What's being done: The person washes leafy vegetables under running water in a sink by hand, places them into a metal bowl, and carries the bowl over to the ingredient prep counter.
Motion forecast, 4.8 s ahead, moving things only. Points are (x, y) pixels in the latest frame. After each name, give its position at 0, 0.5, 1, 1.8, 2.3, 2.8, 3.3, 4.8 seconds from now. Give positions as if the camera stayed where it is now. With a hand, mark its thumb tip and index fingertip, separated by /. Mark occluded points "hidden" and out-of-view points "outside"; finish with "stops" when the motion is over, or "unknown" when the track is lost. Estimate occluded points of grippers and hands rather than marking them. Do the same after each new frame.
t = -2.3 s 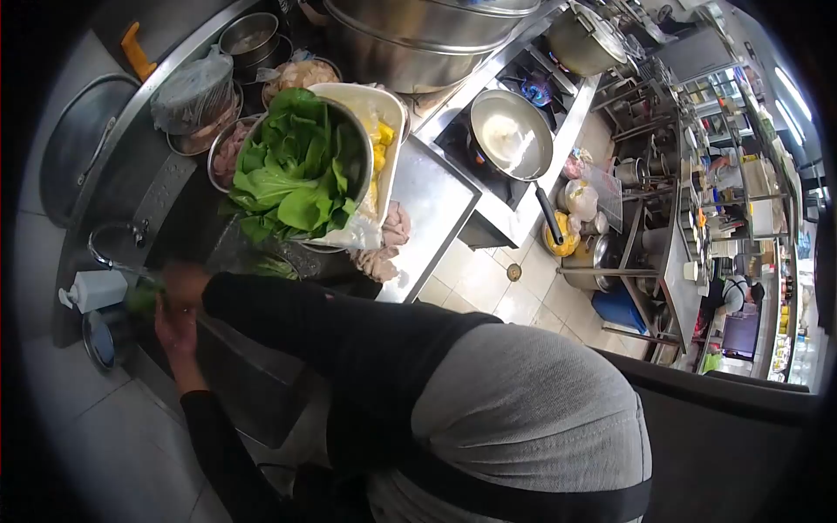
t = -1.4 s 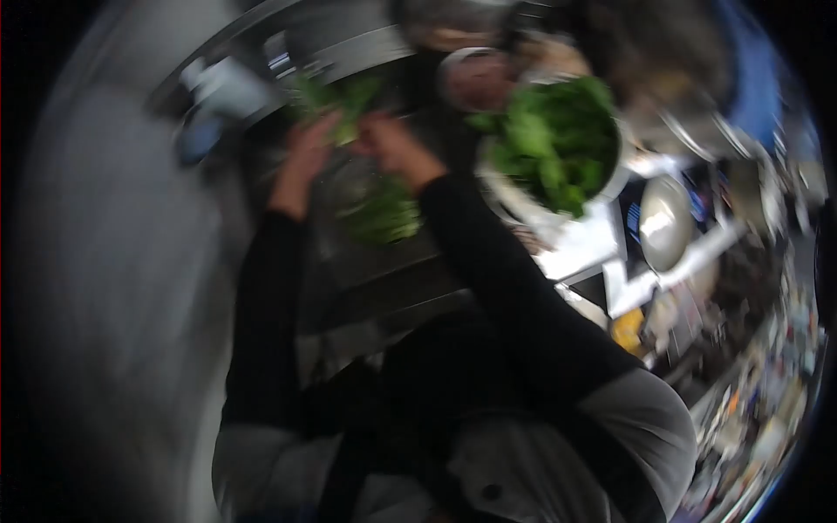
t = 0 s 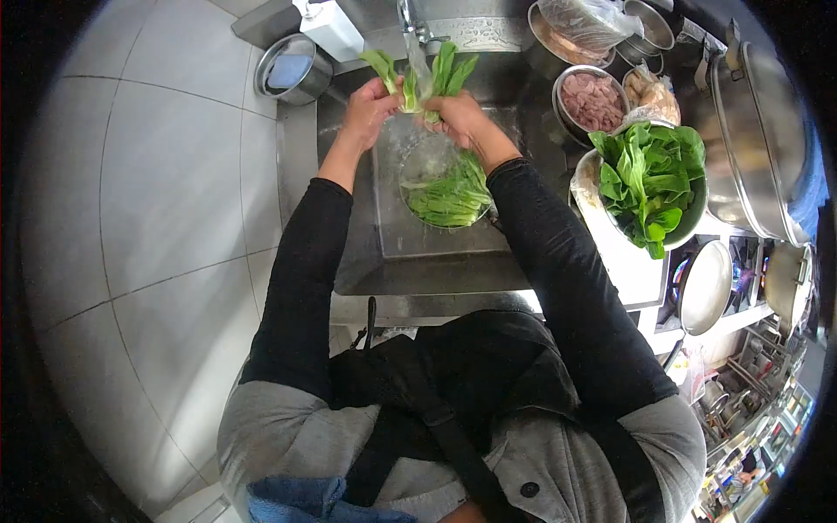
metal bowl of leafy greens: (650, 183) (650, 183) (650, 183) (650, 183) (650, 183) (650, 183) (650, 183) (702, 170)
bunch of bok choy: (421, 81) (455, 83) (430, 78) (456, 78) (494, 156) (509, 221) (738, 208) hidden
single bok choy leaf: hidden hidden hidden hidden hidden (458, 124) (617, 194) hidden
left hand: (402, 97)/(402, 83) (440, 92)/(442, 80) (427, 94)/(430, 84) (458, 82)/(459, 78) (428, 176)/(422, 164) (463, 126)/(470, 127) (633, 218)/(635, 203) (736, 373)/(793, 269)
right hand: (423, 101)/(422, 98) (460, 85)/(439, 87) (435, 103)/(439, 94) (473, 90)/(456, 100) (495, 169)/(490, 166) (508, 252)/(512, 247) (704, 274)/(708, 224) (749, 241)/(744, 231)

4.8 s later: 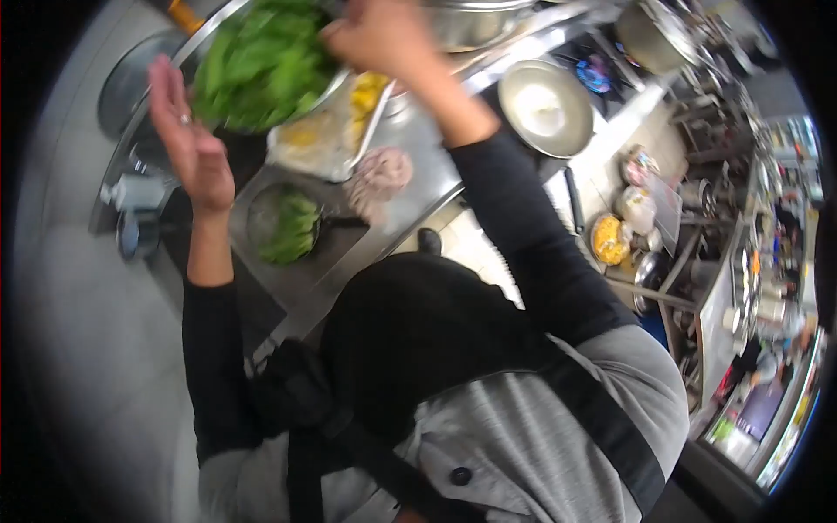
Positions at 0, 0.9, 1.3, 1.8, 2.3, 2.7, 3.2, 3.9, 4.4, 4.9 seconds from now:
metal bowl of leafy greens: (265, 63) (430, 153) (433, 147) stops
bunch of bok choy: (290, 229) (290, 229) (293, 220) (285, 228) (221, 224) (187, 207) (201, 163) (182, 186) (207, 156) (215, 153)
left hand: (200, 152)/(166, 66) (193, 171)/(199, 168) (289, 227)/(290, 235) (277, 227)/(282, 217) (211, 226)/(224, 215) (176, 211)/(188, 198) (198, 158)/(207, 157) (184, 193)/(190, 185) (197, 164)/(204, 159) (197, 176)/(201, 163)
right hand: (336, 32)/(351, 31) (468, 144)/(469, 152) (489, 181)/(492, 188) (311, 243)/(321, 233) (230, 202)/(236, 191) (175, 203)/(177, 194) (207, 164)/(208, 167) (192, 186)/(195, 177) (206, 166)/(209, 163) (207, 172)/(208, 165)

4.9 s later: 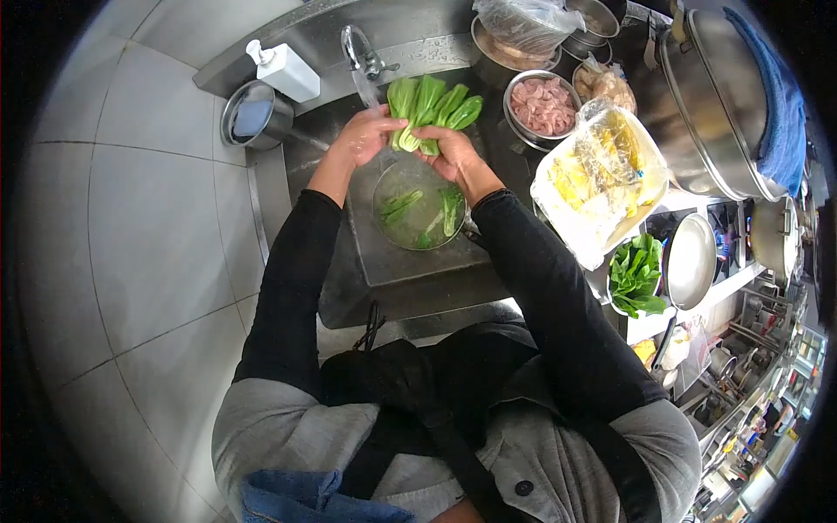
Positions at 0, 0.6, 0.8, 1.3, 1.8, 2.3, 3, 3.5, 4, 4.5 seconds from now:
bunch of bok choy: (428, 111) (449, 132) (542, 141) (685, 279) (736, 316) (737, 292) (746, 323) (674, 324) (668, 312) (667, 304)
left hand: (400, 125)/(408, 111) (394, 154)/(399, 143) (405, 133)/(406, 116) (554, 172)/(565, 157) (604, 210)/(577, 166) (588, 174)/(601, 150) (665, 336)/(678, 310) (645, 283)/(664, 271) (626, 308)/(652, 280) (636, 300)/(645, 292)
right hand: (418, 132)/(417, 121) (398, 150)/(417, 144) (470, 137)/(442, 124) (600, 245)/(594, 214) (658, 213)/(642, 198) (694, 253)/(677, 235) (719, 285)/(716, 267) (633, 302)/(651, 293) (634, 309)/(644, 292) (640, 307)/(644, 291)

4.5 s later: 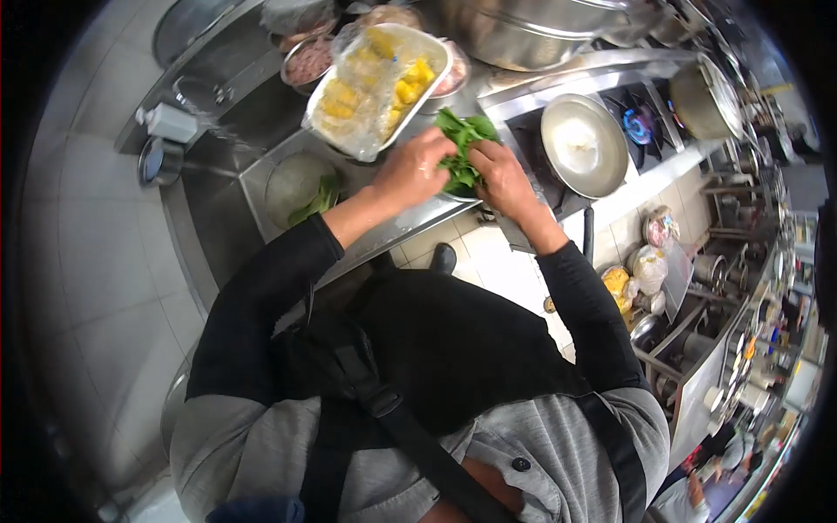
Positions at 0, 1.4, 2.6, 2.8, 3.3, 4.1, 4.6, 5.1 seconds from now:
small bunch of bok choy: (316, 203) (258, 132) (247, 109) (251, 107) (224, 117) (218, 88) (501, 58) (466, 160)
left hand: (442, 167)/(450, 154) (248, 134)/(255, 126) (229, 113)/(238, 115) (225, 122)/(233, 118) (208, 138)/(214, 134) (190, 120)/(217, 107) (427, 177)/(451, 141) (467, 134)/(473, 116)
right hand: (481, 182)/(470, 161) (252, 125)/(256, 131) (235, 120)/(237, 117) (236, 115)/(241, 113) (214, 132)/(215, 126) (213, 123)/(227, 112) (459, 69)/(444, 82) (464, 191)/(478, 174)

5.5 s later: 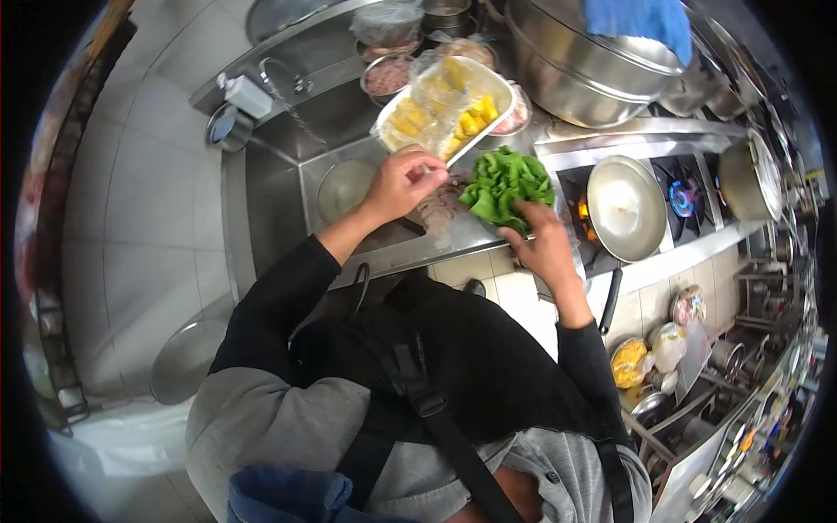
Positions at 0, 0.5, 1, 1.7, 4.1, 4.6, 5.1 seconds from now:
metal bowl of leafy greens: (507, 191) (507, 191) (507, 191) (507, 191) hidden (585, 489) (586, 520)
white tray of yellow food with plastic wrap: (443, 112) (445, 113) (438, 109) (285, 61) hidden (755, 383) outside
left hand: (438, 175)/(439, 169) (390, 134)/(385, 134) (369, 123)/(376, 115) (233, 121)/(225, 124) unknown
right hand: (510, 231)/(524, 205) (521, 233)/(521, 235) (541, 203)/(554, 205) (267, 84)/(263, 81) unknown

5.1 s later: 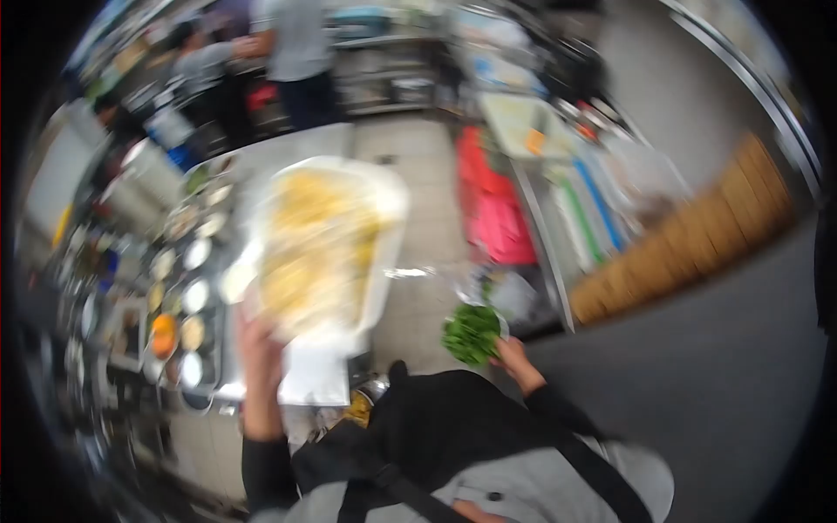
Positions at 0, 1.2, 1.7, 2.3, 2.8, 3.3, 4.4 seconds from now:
metal bowl of leafy greens: (473, 333) (475, 228) (310, 108) (156, 163) (158, 180) (166, 184) (166, 184)
white tray of yellow food with plastic wrap: (324, 251) (660, 169) stops
left hand: (275, 318)/(261, 286) (554, 110)/(551, 105) (237, 210)/(240, 209) (295, 315)/(298, 325) (401, 301)/(408, 304) (413, 279)/(420, 282) (454, 339)/(450, 337)
right hand: (494, 339)/(490, 340) (497, 236)/(494, 237) (337, 99)/(336, 102) (168, 148)/(168, 151) (167, 166)/(168, 169) (173, 173)/(178, 171) (291, 276)/(278, 298)

